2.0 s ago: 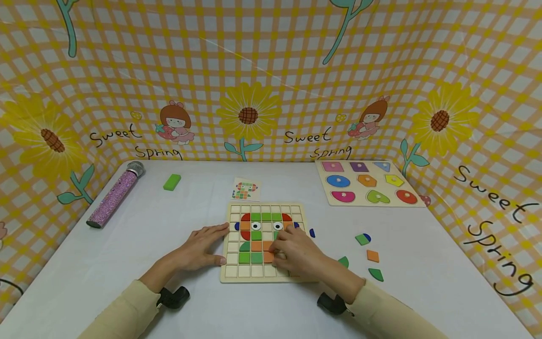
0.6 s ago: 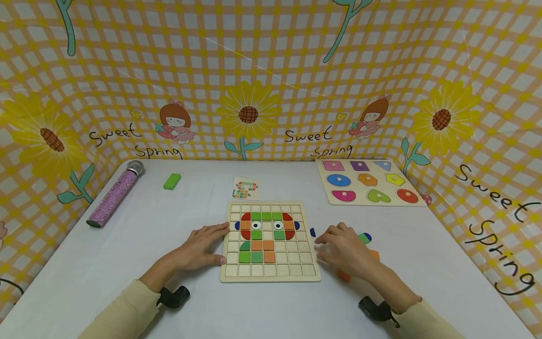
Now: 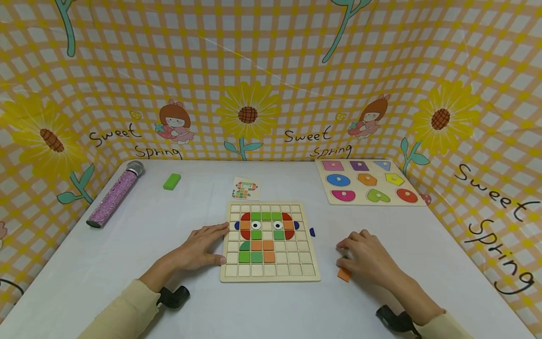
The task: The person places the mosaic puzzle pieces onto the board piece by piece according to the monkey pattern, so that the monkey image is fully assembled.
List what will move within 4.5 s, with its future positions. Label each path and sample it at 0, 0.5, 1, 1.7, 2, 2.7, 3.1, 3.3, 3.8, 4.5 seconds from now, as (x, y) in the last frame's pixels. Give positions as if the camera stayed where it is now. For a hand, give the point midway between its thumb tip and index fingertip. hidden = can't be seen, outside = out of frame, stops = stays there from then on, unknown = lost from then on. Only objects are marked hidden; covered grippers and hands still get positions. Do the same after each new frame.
green quarter-circle tile: (345, 259) (348, 257) (348, 258) (310, 254) (295, 255) (281, 256) stops
right hand: (351, 255) (359, 259) (358, 259) (322, 253) (307, 254) (293, 255) (292, 256) (292, 256) (295, 255) (351, 249)

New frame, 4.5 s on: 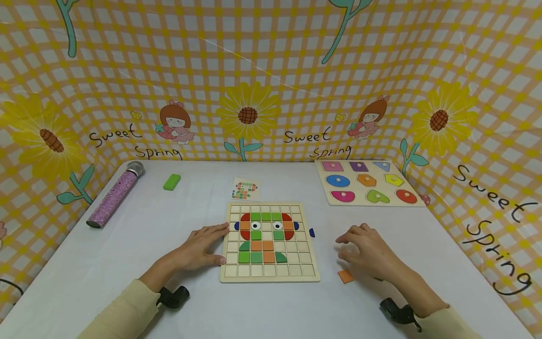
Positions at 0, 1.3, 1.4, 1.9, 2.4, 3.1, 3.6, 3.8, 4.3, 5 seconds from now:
orange square tile: hidden (372, 256) (372, 256) (345, 250) (291, 254) (251, 268) (245, 270) stops
right hand: (351, 249) (387, 257) (387, 257) (360, 251) (307, 253) (268, 265) (264, 267) (262, 267) (268, 266) (334, 248)

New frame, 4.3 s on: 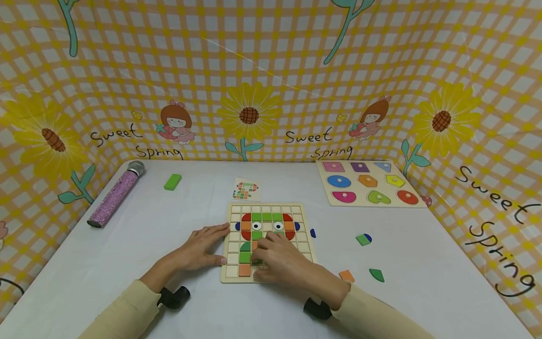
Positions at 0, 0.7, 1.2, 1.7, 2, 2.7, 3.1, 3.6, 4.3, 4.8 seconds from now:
green square tile: (362, 239) (362, 239) (362, 239) (363, 240) (363, 240) (327, 246) (292, 258) (267, 265) (257, 270) (257, 271)
right hand: (269, 267) (335, 249) (368, 241) (374, 240) (374, 241) (342, 246) (306, 256) (281, 265) (273, 268) (273, 269)

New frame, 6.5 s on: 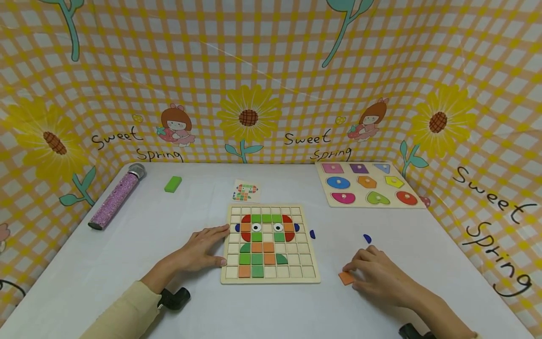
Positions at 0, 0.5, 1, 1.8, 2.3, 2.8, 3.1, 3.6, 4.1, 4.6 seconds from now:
orange square tile: (346, 278) (341, 276) (307, 266) (273, 269) stops
right hand: (360, 278) (355, 276) (322, 266) (290, 267) (287, 267) (295, 267) (319, 261) (369, 266) (389, 275) (389, 276)

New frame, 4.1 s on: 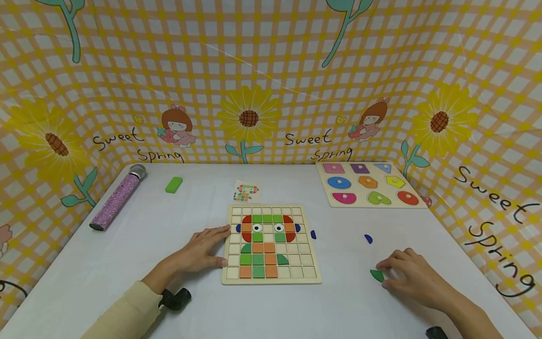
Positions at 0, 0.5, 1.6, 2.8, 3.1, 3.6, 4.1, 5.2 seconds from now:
green quarter-circle tile: (378, 275) (377, 275) (279, 261) (233, 272) stops
right hand: (390, 275) (391, 276) (295, 261) (250, 270) (251, 271) (251, 271) (261, 261) (373, 239)

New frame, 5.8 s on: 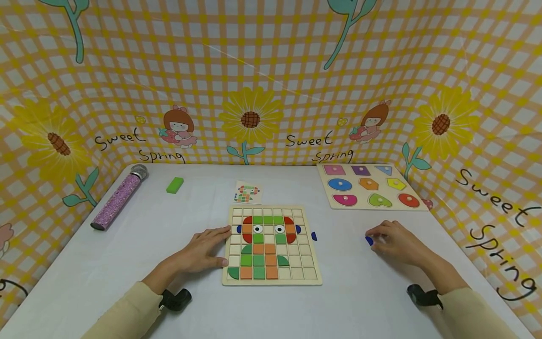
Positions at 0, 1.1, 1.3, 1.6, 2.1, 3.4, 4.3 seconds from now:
blue semicircle tile: (369, 240) (344, 243) (328, 245) (302, 248) (268, 250) (232, 260) (231, 261)
right hand: (381, 241) (356, 242) (340, 245) (315, 248) (281, 252) (250, 258) (257, 260)

